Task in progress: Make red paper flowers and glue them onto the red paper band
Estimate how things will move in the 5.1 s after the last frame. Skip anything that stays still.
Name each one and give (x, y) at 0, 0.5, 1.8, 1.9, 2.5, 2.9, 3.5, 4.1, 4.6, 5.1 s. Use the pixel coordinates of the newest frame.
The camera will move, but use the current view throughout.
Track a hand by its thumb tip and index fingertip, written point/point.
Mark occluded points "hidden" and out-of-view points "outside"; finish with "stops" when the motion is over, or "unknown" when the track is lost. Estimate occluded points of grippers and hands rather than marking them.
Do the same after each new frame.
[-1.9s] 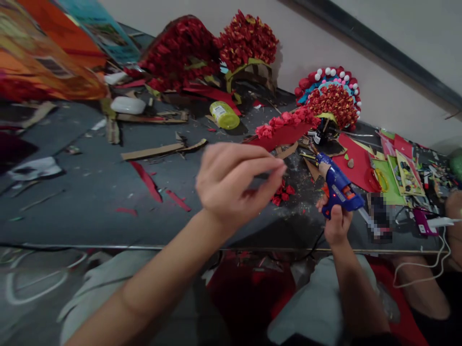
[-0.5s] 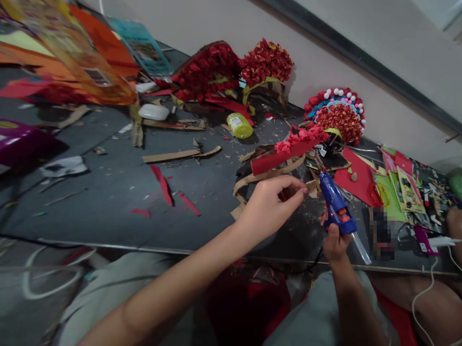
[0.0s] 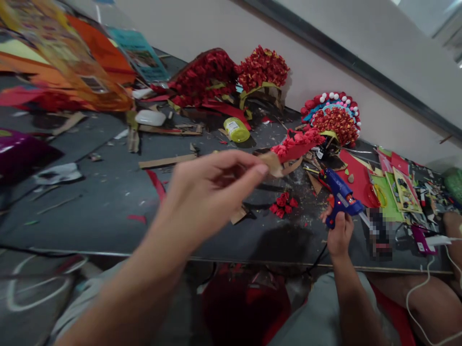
blue hot glue gun: (340, 192) (343, 191) (312, 187) (312, 187) (312, 188) (311, 190) (323, 193) (361, 185) (359, 189) (356, 188)
small brown cardboard scrap: (271, 163) (220, 151) stops
small red paper flower: hidden hidden (271, 146) (271, 146) (270, 147) (274, 153) (281, 150) (285, 150) hidden hidden
left hand: (266, 169)/(268, 170) (213, 133)/(216, 131) (261, 144)/(266, 141) (261, 144)/(266, 140) (260, 146)/(266, 137) (269, 153)/(274, 151) (271, 154)/(279, 152) (275, 155)/(286, 154) (276, 166)/(288, 147) (274, 161)/(281, 145)
right hand: (339, 211)/(328, 212) (343, 203)/(330, 209) (312, 213)/(290, 226) (312, 213)/(289, 226) (313, 214)/(289, 224) (312, 214)/(291, 219) (324, 215)/(307, 214) (363, 196)/(346, 203) (359, 192)/(355, 191) (357, 194)/(353, 191)

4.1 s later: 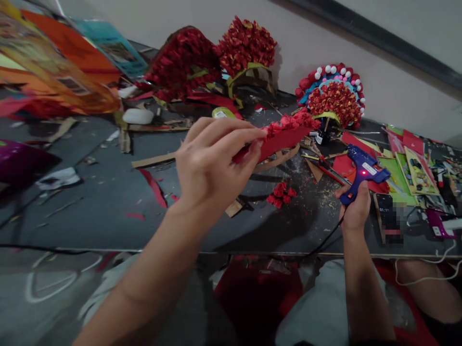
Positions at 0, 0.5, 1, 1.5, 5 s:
left hand: (255, 140)/(267, 137) (262, 153)/(268, 129) (258, 148)/(262, 128) (256, 145)/(259, 126) unknown
right hand: (367, 181)/(348, 190) (364, 177)/(360, 176) (362, 179)/(358, 176) (364, 178)/(358, 174) (344, 173)/(350, 175)

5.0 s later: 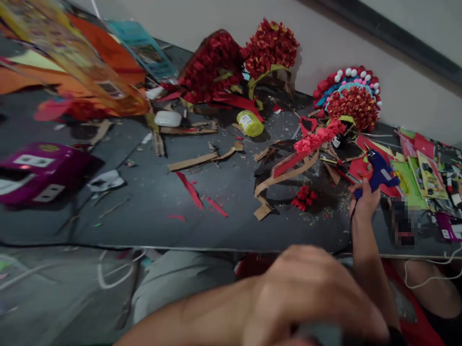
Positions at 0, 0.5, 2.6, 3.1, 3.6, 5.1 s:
blue hot glue gun: (380, 172) (375, 180) (337, 196) (339, 197) (337, 195) (375, 178)
right hand: (364, 178)/(369, 179) (365, 192)/(356, 188) (337, 221)/(354, 175) (338, 221)/(350, 176) (335, 218)/(359, 172) (366, 183)/(385, 171)

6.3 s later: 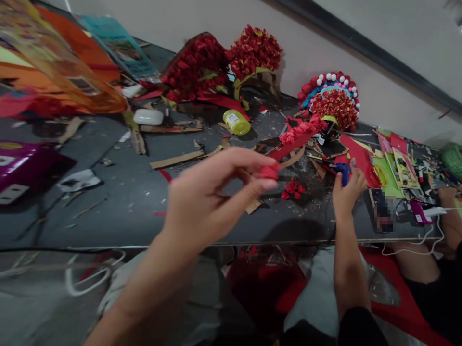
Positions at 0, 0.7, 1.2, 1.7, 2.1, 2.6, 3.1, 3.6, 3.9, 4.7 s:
small red paper flower: (269, 173) (255, 146) (272, 147) (272, 146) (272, 149) (266, 154) (263, 157) (264, 156) (264, 156) (268, 158)
left hand: (276, 178)/(278, 167) (258, 148)/(262, 139) (274, 148)/(279, 144) (278, 150)/(280, 145) (269, 153)/(285, 151) (267, 156)/(275, 156) (263, 157)/(271, 156) (262, 158)/(271, 153) (263, 157)/(272, 154) (265, 160)/(275, 159)
right hand: (340, 174)/(348, 165) (303, 171)/(301, 168) (295, 168)/(298, 170) (292, 169)/(294, 166) (292, 170)/(294, 170) (289, 172)/(293, 171) (288, 173)/(291, 171) stops

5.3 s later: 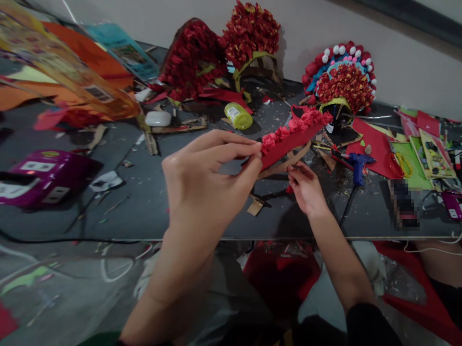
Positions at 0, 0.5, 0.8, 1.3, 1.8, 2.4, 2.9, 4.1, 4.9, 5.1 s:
small red paper flower: (263, 150) (265, 151) (264, 151) (255, 144) stops
left hand: (255, 151)/(264, 151) (258, 154)/(264, 150) (255, 153)/(264, 151) (233, 145)/(250, 144) (197, 214)/(211, 197) (205, 209)/(215, 200) (212, 208)/(220, 201) (208, 207)/(216, 198) stops
right hand: (288, 168)/(293, 167) (287, 168)/(292, 167) (287, 167)/(290, 167) (293, 173)/(294, 168) (353, 209)/(348, 207) (365, 206)/(357, 217) (360, 205)/(353, 217) (348, 209)/(343, 218) unknown

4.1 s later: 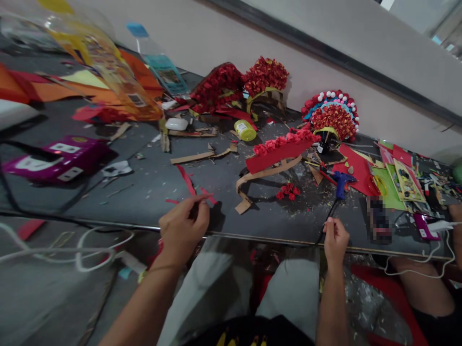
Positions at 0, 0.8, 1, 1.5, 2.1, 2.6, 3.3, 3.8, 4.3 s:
thin brown cardboard strip: hidden hidden hidden hidden hidden hidden hidden (331, 159) (305, 190)
left hand: (203, 203)/(211, 197) (204, 201)/(209, 196) (204, 202)/(209, 196) (204, 202)/(208, 196) (204, 202)/(209, 196) (205, 203)/(210, 196) (204, 204)/(209, 198) (198, 208)/(206, 201) (290, 195)/(294, 194)

